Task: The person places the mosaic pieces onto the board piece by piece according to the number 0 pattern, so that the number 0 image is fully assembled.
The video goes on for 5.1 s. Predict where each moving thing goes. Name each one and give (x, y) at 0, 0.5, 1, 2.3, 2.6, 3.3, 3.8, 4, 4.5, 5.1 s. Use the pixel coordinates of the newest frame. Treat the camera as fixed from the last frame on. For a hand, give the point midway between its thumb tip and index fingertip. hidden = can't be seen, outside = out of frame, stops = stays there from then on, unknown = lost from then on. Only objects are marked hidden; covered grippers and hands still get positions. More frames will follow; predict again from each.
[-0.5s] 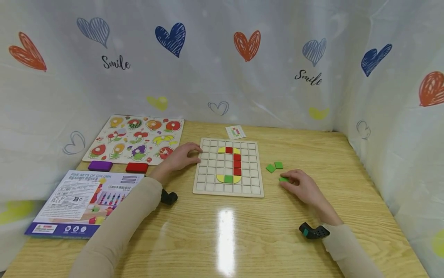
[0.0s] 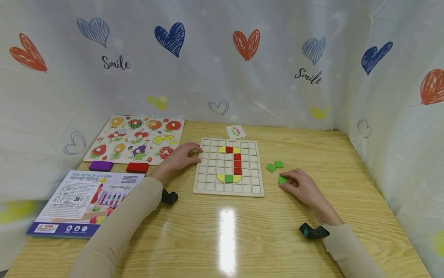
green square mosaic tile: (282, 180) (283, 179) (263, 161) (222, 156) stops
right hand: (279, 181) (280, 179) (261, 162) (220, 156) (220, 155) (219, 155) (241, 153) (263, 156) (284, 162) (277, 165)

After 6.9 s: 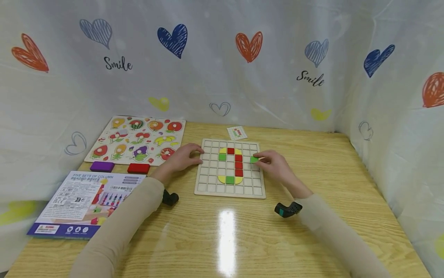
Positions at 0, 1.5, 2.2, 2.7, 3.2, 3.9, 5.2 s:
green square mosaic tile: (254, 160) (222, 164) stops
right hand: (253, 160) (221, 164) (220, 165) (220, 164) (247, 161) (285, 173) (271, 170)

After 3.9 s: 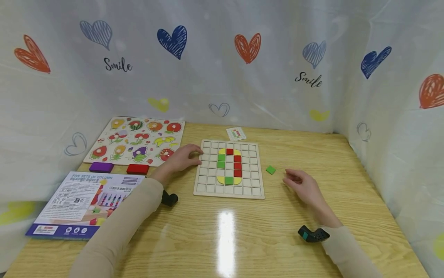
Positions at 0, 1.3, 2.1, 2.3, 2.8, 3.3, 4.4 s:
green square mosaic tile: (271, 170) (270, 170) (271, 171) (270, 171) (272, 167) (258, 168) (227, 170)
right hand: (284, 174) (269, 171) (270, 172) (270, 171) (271, 167) (258, 168) (226, 170)

